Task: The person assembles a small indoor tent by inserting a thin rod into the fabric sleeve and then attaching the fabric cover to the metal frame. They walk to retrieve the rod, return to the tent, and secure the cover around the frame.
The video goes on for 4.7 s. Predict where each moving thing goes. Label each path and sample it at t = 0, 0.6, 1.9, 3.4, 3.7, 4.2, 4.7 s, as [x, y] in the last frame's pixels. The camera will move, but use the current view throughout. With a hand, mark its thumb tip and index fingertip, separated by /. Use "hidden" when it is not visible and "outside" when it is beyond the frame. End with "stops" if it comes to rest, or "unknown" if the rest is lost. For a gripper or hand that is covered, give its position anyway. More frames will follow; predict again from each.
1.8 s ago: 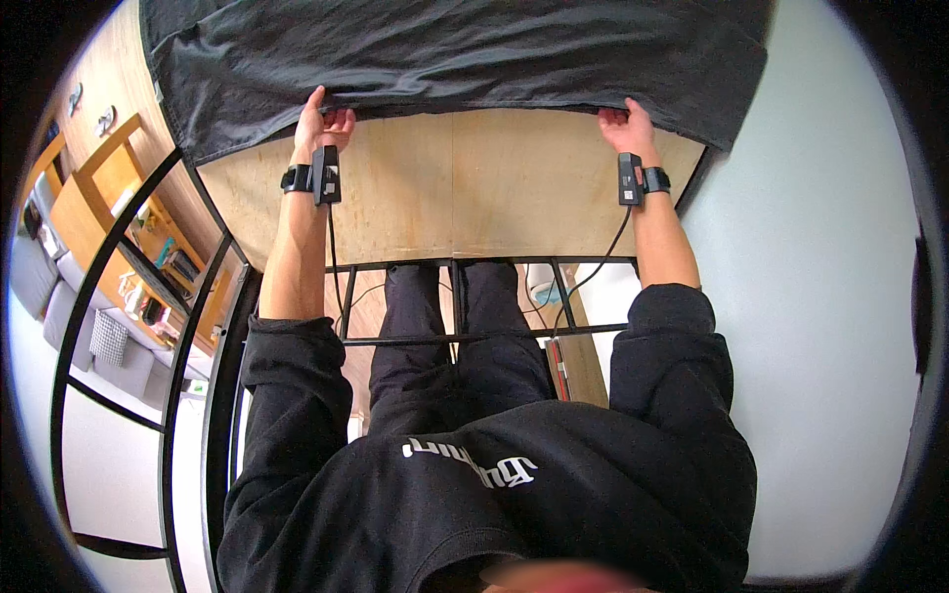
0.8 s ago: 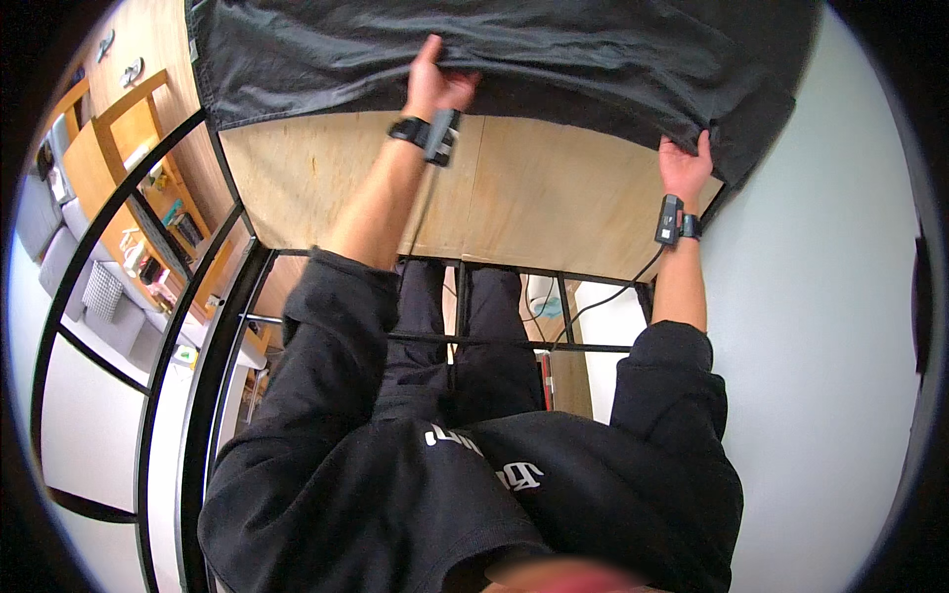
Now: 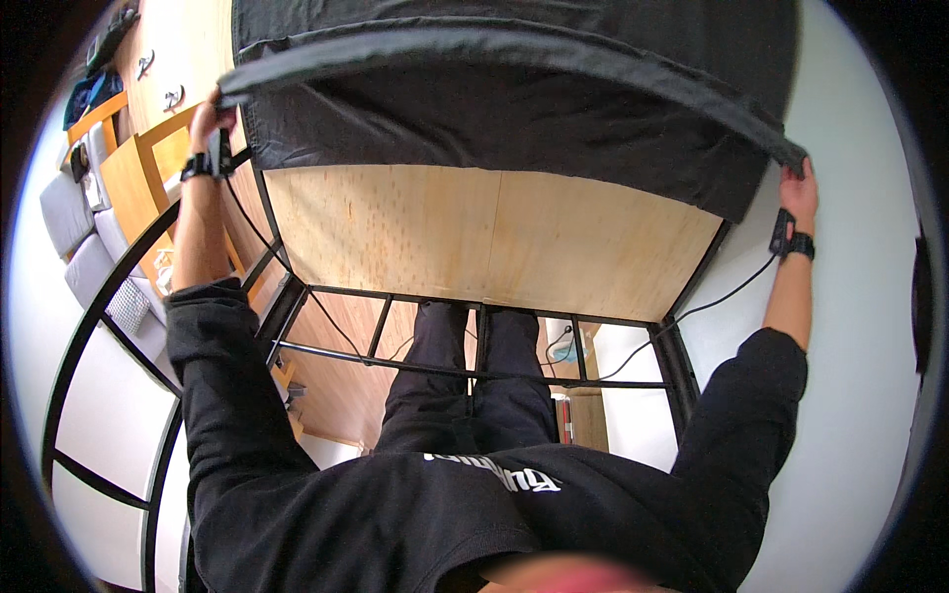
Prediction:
dark gray fabric sheet: [512, 74] [503, 63] [532, 64] [501, 213] [500, 225] [490, 216] [501, 221]
left hand: [214, 87]/[228, 87] [176, 36]/[189, 26] [238, 78]/[219, 82] [320, 269]/[323, 264] [330, 279]/[338, 271] [322, 297]/[327, 281] [319, 278]/[313, 276]
right hand: [806, 159]/[800, 151] [840, 128]/[831, 116] [772, 147]/[788, 158] [657, 308]/[653, 301] [638, 312]/[639, 314] [651, 322]/[649, 323] [638, 316]/[643, 316]

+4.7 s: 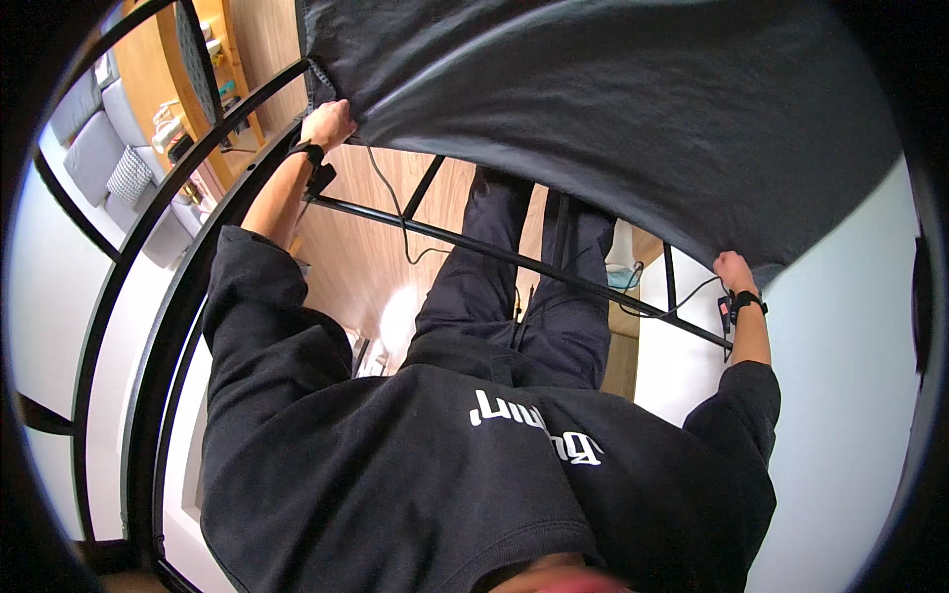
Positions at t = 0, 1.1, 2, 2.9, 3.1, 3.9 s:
dark gray fabric sheet: [608, 96] [627, 51] [670, 60] [664, 55] [665, 56] [643, 38]
left hand: [349, 121]/[342, 118] [576, 51]/[604, 17] [657, 50]/[699, 45] [544, 22]/outside [534, 40]/outside unknown
right hand: [718, 261]/[720, 263] [614, 81]/[612, 43] [754, 221]/[774, 224] [734, 242]/[735, 250] [734, 244]/[725, 257] [749, 241]/[759, 247]

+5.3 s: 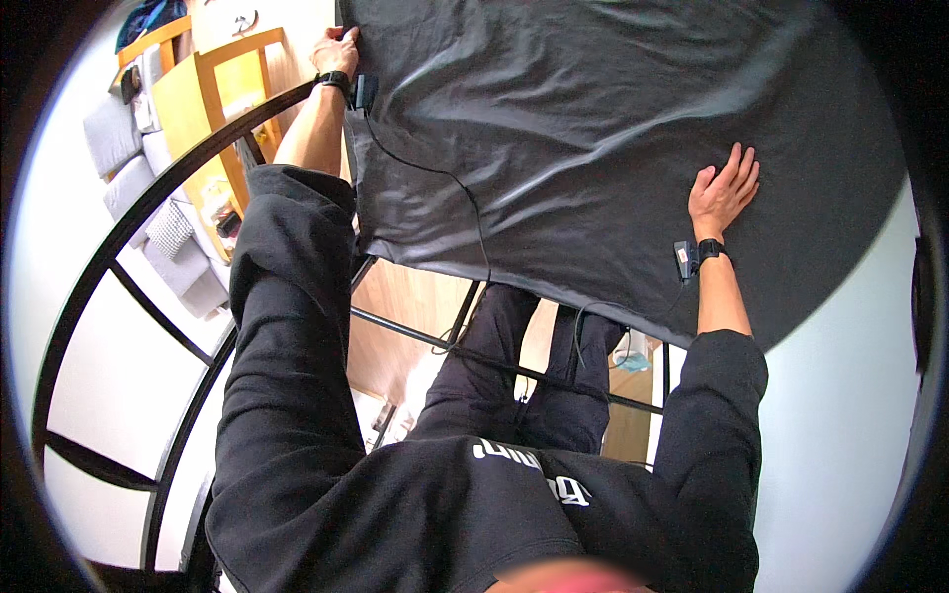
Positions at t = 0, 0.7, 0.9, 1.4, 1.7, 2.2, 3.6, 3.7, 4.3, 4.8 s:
dark gray fabric sheet: [608, 141] [613, 155] [610, 166] [605, 179] [611, 180] [612, 214] [576, 37] [599, 22] outside [672, 36]
left hand: [358, 27]/[340, 31] [417, 35]/[402, 9] [504, 134]/[519, 104] [445, 208]/[417, 169] [504, 239]/[534, 222] [440, 267]/[447, 260] [425, 44]/[393, 21] [349, 9]/[320, 22] outside outside
right hand: [711, 165]/[736, 144] [605, 161]/[607, 125] [493, 239]/[479, 226] [603, 295]/[595, 290] [626, 288]/[607, 272] [658, 348]/[649, 343] [589, 138]/[575, 98] [592, 141]/[578, 99] [642, 68]/[640, 23] [846, 189]/[863, 188]

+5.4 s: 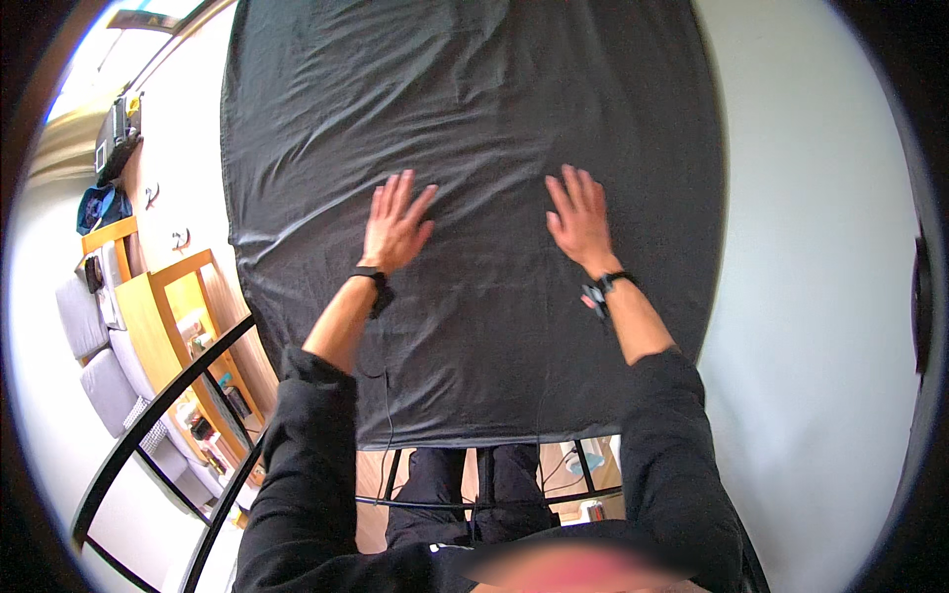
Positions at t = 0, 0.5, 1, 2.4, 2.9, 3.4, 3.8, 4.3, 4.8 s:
dark gray fabric sheet: [474, 193] [472, 188] [475, 337] [449, 426] stops
left hand: [425, 222]/[430, 186] [391, 302]/[374, 273] [394, 437]/[382, 404] [399, 560]/[395, 565] outside outside outside [126, 546]/[127, 545] unknown
right hand: [555, 214]/[554, 180] [641, 250]/[660, 229] [575, 421]/[606, 381] [564, 558]/[566, 556] outside outside outside [185, 589]/[184, 582] unknown

